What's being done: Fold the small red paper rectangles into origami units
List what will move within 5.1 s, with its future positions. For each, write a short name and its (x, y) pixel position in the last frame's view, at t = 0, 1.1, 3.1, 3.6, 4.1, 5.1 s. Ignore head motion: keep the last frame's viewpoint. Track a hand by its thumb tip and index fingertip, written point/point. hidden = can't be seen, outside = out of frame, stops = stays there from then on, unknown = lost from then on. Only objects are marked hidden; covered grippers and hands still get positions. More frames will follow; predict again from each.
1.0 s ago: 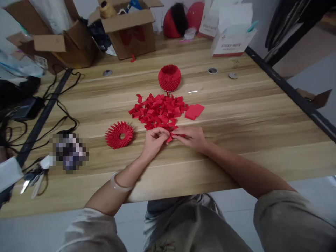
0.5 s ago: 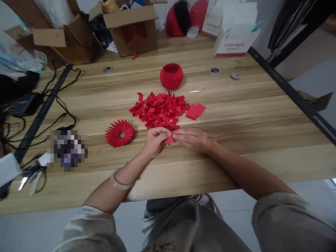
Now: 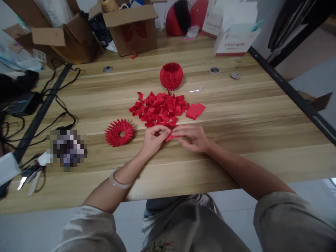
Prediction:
small red paper piece: (170, 137) (173, 134) (180, 135) stops

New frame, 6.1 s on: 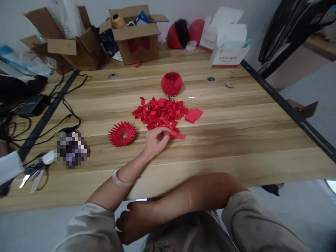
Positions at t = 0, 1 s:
right hand: (124, 229)/(126, 239) (154, 201)/(155, 201)

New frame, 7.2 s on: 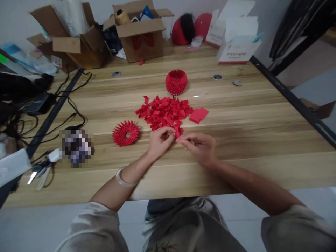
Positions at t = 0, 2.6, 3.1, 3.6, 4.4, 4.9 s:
left hand: (175, 135)/(176, 134) (173, 133)/(174, 132) (175, 133)/(176, 132) (178, 135)/(178, 132) (181, 138)/(181, 132) (180, 139)/(180, 136)

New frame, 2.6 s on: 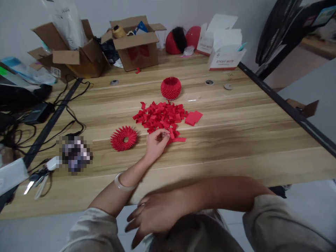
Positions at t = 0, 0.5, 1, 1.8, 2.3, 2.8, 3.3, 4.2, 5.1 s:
small red paper piece: (180, 140) (173, 136) (174, 138) (177, 136) (177, 137) (178, 139) stops
left hand: (169, 135)/(170, 135) (171, 135)/(171, 135) (173, 137)/(174, 135) (177, 140)/(176, 135) (176, 141)/(176, 138) (176, 142)/(177, 141) (174, 141)/(177, 140) (175, 140)/(176, 139) (176, 142)/(176, 142)

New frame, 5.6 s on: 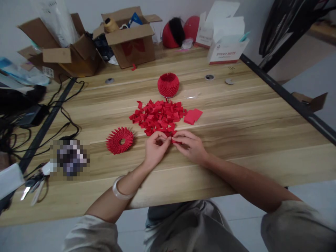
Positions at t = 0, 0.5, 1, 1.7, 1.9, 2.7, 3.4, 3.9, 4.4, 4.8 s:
small red paper piece: (174, 141) (173, 140) (174, 138) (175, 141) (175, 141) (176, 146) (176, 149) (175, 145) (175, 143) (176, 143)
left hand: (172, 139)/(167, 140) (172, 137)/(170, 135) (172, 136)/(170, 136) (174, 140)/(172, 140) (175, 142)/(172, 140) (175, 149)/(174, 145) (176, 151)/(175, 148) (175, 147)/(172, 142) (175, 146)/(167, 146) (176, 147)/(166, 147)
right hand: (175, 143)/(170, 143) (176, 142)/(171, 141) (176, 139)/(177, 136) (175, 139)/(176, 140) (176, 140)/(176, 140) (180, 147)/(178, 145) (183, 150)/(179, 150) (180, 148)/(177, 151) (179, 145)/(175, 142) (178, 144)/(177, 144)

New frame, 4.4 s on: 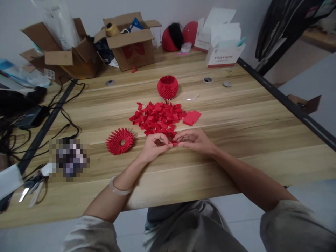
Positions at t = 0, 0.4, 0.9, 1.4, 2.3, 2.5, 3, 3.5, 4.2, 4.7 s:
small red paper piece: (175, 143) (175, 143) (176, 143) (173, 141) (175, 141) (174, 140) (164, 146) (174, 135) stops
left hand: (175, 146)/(167, 146) (175, 148)/(166, 148) (175, 145)/(168, 144) (173, 142)/(165, 144) (174, 143)/(166, 143) (173, 142)/(166, 141) (161, 131)/(161, 128) (167, 134)/(165, 130) (170, 138)/(169, 134) (172, 140)/(170, 136)
right hand: (178, 146)/(175, 143) (177, 145)/(176, 145) (177, 144)/(177, 144) (176, 144)/(174, 145) (177, 141)/(176, 143) (177, 141)/(175, 142) (175, 148)/(165, 146) (181, 138)/(173, 132) (179, 137)/(176, 134) (178, 139)/(175, 137)

